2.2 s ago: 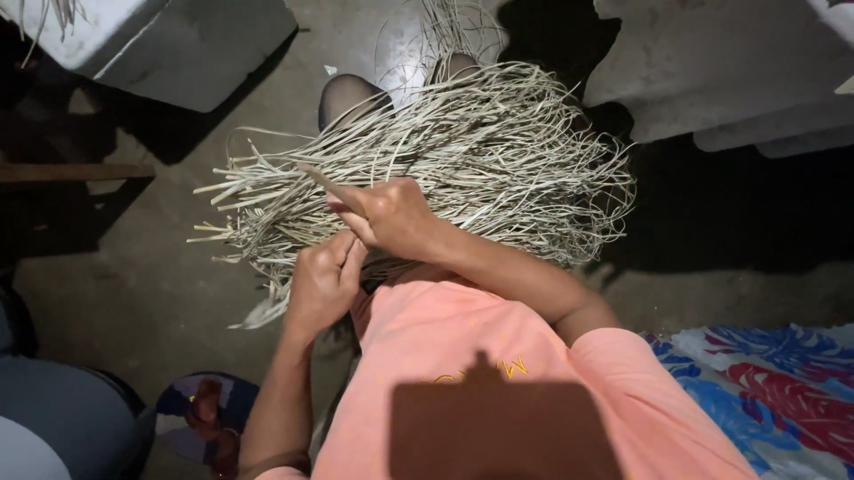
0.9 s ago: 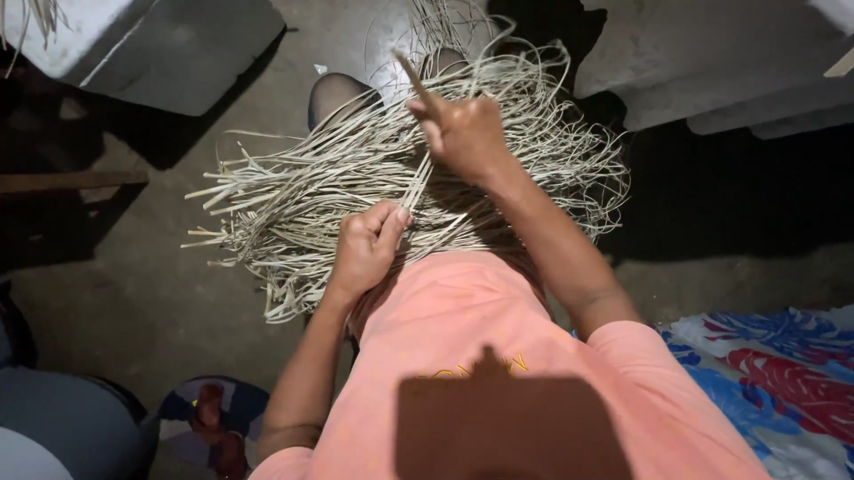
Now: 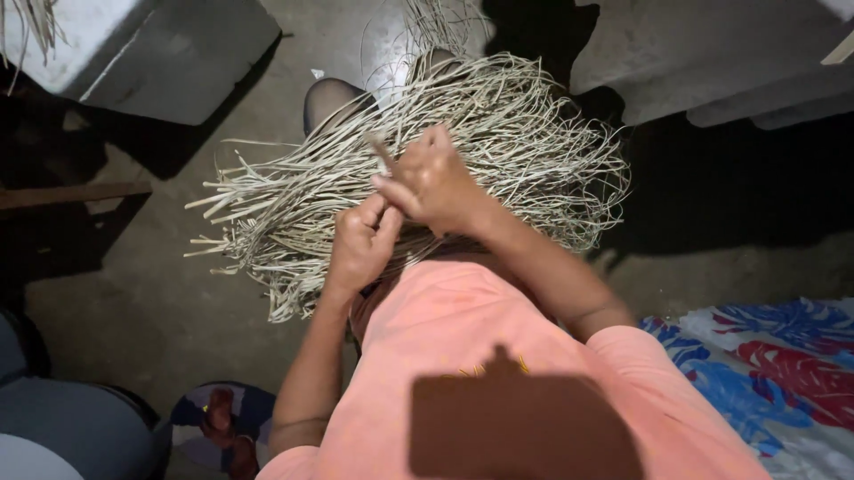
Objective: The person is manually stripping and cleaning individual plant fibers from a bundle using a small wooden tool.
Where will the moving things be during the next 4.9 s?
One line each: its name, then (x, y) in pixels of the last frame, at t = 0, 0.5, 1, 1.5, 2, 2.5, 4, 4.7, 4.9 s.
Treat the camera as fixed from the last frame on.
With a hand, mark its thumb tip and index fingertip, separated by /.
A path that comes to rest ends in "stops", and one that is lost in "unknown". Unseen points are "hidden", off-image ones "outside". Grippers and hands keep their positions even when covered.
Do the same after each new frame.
flat wooden scraping stick: (399, 173) (498, 91) (375, 212) (480, 54) (387, 201) (486, 90) (419, 140) (374, 194) (451, 115)
small bunch of pale fiber strips: (387, 180) (396, 199) (384, 221) (428, 198) (394, 215) (424, 202) (386, 213) (385, 229) (411, 209)
left hand: (396, 214)/(408, 215) (391, 252)/(399, 264) (382, 241)/(376, 257) (377, 295)/(383, 298) (388, 242)/(392, 244) (370, 292)/(376, 301) (359, 260)/(373, 271) (377, 258)/(380, 263) (363, 295)/(371, 299)
right hand: (379, 176)/(368, 148) (473, 76)/(498, 100) (353, 221)/(375, 211) (470, 43)/(513, 23) (361, 198)/(352, 159) (460, 68)/(475, 96) (403, 123)/(412, 124) (368, 188)/(336, 160) (426, 89)/(448, 140)

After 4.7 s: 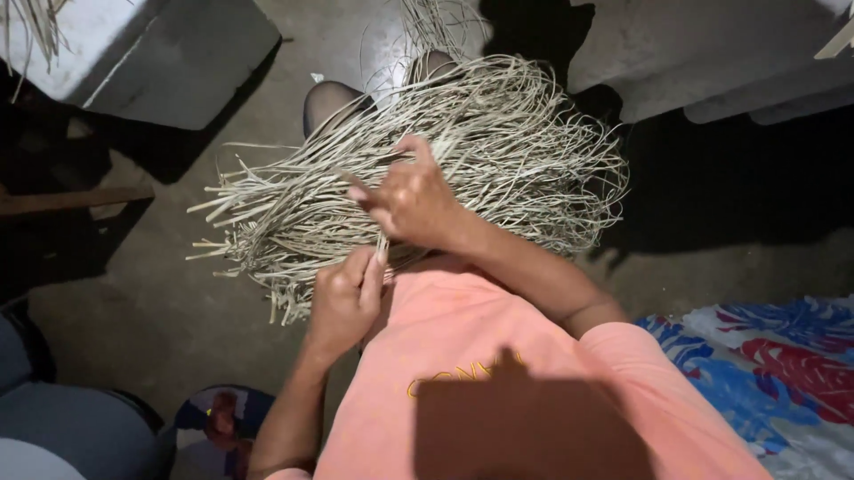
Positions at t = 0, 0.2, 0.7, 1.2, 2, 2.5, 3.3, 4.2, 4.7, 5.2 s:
flat wooden scraping stick: (374, 199) (449, 120) (377, 244) (501, 76) (415, 138) (380, 187) (524, 124) (398, 179) (485, 145) (422, 170)
small bunch of pale fiber strips: (384, 233) (410, 213) (371, 249) (395, 212) (369, 239) (384, 208) (436, 143) (379, 219) (395, 148) (392, 184)
left hand: (377, 262)/(380, 267) (364, 298)/(372, 303) (362, 252)/(359, 266) (353, 283)/(361, 295) (316, 322)/(324, 320) (396, 227)/(396, 246) (394, 199)/(406, 209) (357, 242)/(361, 250) (363, 200)/(373, 212) (385, 206)/(393, 215)
right hand: (368, 193)/(335, 165) (424, 95)/(446, 144) (348, 233)/(368, 229) (482, 82)/(486, 93) (391, 132)/(381, 94) (379, 188)/(376, 167) (494, 94)/(489, 69) (390, 178)/(390, 174) (457, 122)/(461, 128) (388, 157)/(406, 164)

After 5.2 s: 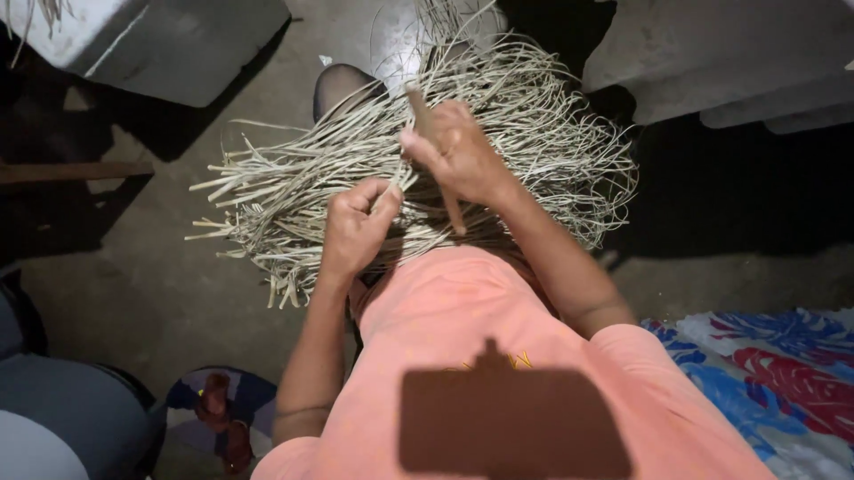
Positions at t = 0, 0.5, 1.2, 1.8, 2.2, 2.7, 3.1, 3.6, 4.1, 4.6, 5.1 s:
flat wooden scraping stick: (436, 160) (450, 130) (394, 206) (533, 50) (407, 214) (509, 62) (411, 172) (435, 147) (512, 83) (402, 212) (477, 128)
small bunch of pale fiber strips: (404, 173) (422, 177) (403, 213) (411, 194) (397, 220) (418, 170) (401, 203) (410, 202) (435, 194) (398, 227) (422, 192)
left hand: (397, 195)/(403, 205) (410, 224)/(415, 230) (396, 230)/(394, 243) (370, 245)/(380, 255) (380, 222)/(383, 230) (365, 251)/(375, 255) (382, 224)/(392, 228) (395, 226)/(400, 227) (377, 277)/(382, 290) (381, 234)/(382, 241) (384, 251)/(388, 254)
right hand: (403, 145)/(419, 154) (425, 101)/(439, 116) (375, 190)/(383, 192) (508, 29)/(510, 48) (373, 191)/(394, 200) (491, 38)/(486, 56) (393, 139)/(407, 175) (421, 150)/(419, 139) (488, 49)/(510, 60) (378, 175)/(390, 196) (455, 104)/(455, 98)

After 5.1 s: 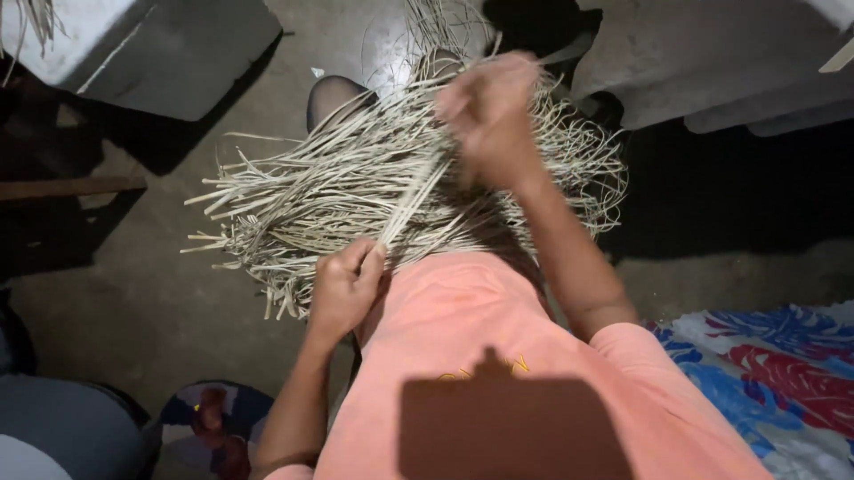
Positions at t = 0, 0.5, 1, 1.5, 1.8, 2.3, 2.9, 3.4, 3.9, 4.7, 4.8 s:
flat wooden scraping stick: (468, 131) (394, 170) (420, 151) (431, 137) (513, 67) (445, 186) (450, 188) (485, 169) (409, 192) (398, 213) (394, 220)
small bunch of pale fiber strips: (416, 195) (383, 223) (386, 205) (417, 196) (437, 152) (411, 159) (408, 161) (413, 155) (410, 197) (407, 222) (406, 225)
left hand: (379, 255)/(384, 257) (360, 273)/(370, 287) (389, 239)/(379, 215) (405, 227)/(411, 230) (390, 221)/(401, 235) (401, 187)/(418, 198) (400, 190)/(417, 198) (401, 194)/(412, 201) (416, 219)/(425, 231) (401, 242)/(399, 257) (402, 246)/(396, 264)
right hand: (446, 108)/(446, 101) (382, 159)/(393, 167) (412, 131)/(398, 122) (419, 115)/(411, 126) (483, 58)/(483, 60) (410, 167)/(425, 187) (411, 166)/(416, 179) (460, 147)/(452, 154) (392, 179)/(396, 174) (383, 222)/(376, 200) (377, 223)/(370, 203)

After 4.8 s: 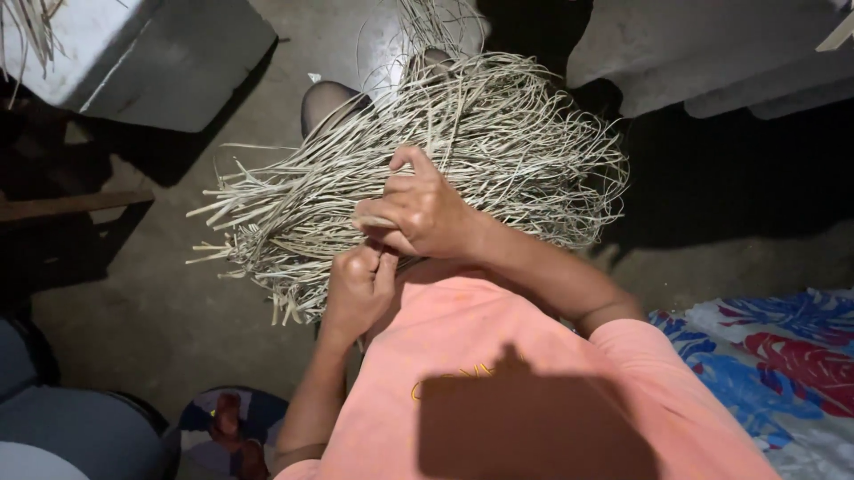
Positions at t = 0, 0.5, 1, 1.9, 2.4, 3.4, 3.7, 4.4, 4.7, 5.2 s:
flat wooden scraping stick: (382, 225) (409, 142) (489, 137) (531, 64) (389, 204) (368, 203) (443, 104) (394, 217) (439, 124) (369, 199)
small bunch of pale fiber strips: (395, 229) (413, 212) (407, 174) (421, 187) (386, 218) (384, 221) (417, 202) (388, 229) (408, 209) (372, 216)
left hand: (392, 251)/(388, 269) (404, 257)/(412, 280) (379, 224)/(388, 233) (375, 255)/(387, 265) (376, 231)/(389, 243) (383, 245)/(386, 238) (385, 275)/(393, 277) (380, 236)/(381, 246) (387, 262)/(398, 276) (363, 237)/(367, 243)
right hand: (365, 229)/(357, 209) (389, 121)/(396, 128) (456, 109)/(445, 110) (512, 34)/(511, 48) (381, 204)/(376, 212) (362, 202)/(348, 192) (428, 79)/(414, 85) (363, 205)/(389, 216) (412, 98)/(437, 108) (354, 197)/(356, 186)

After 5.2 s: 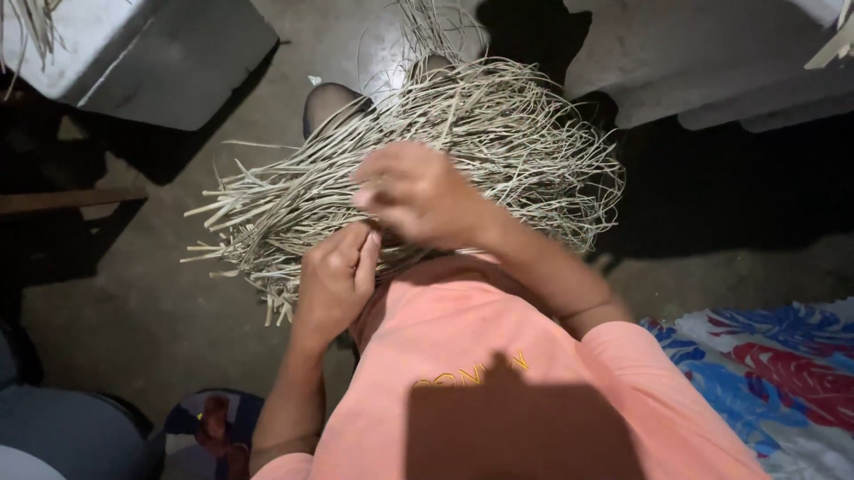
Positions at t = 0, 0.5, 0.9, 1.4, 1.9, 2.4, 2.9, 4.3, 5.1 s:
flat wooden scraping stick: (380, 200) (410, 132) (402, 200) (465, 123) (365, 223) (443, 125) (401, 155) (413, 200) (521, 93)
small bunch of pale fiber strips: (382, 217) (386, 212) (375, 200) (403, 211) (376, 238) (364, 213) (400, 184) (396, 204) (399, 180)
left hand: (372, 237)/(375, 244) (352, 267)/(362, 263) (356, 226)/(365, 228) (357, 273)/(365, 281) (370, 251)/(375, 259) (295, 289)/(297, 304) (397, 197)/(401, 213) (395, 215)/(397, 225) (378, 232)/(387, 233)
right hand: (366, 197)/(368, 186) (418, 108)/(396, 90) (385, 185)/(375, 178) (452, 81)/(448, 123) (344, 225)/(344, 216) (401, 97)/(419, 101) (396, 149)/(393, 129) (366, 189)/(399, 187) (496, 54)/(508, 57)

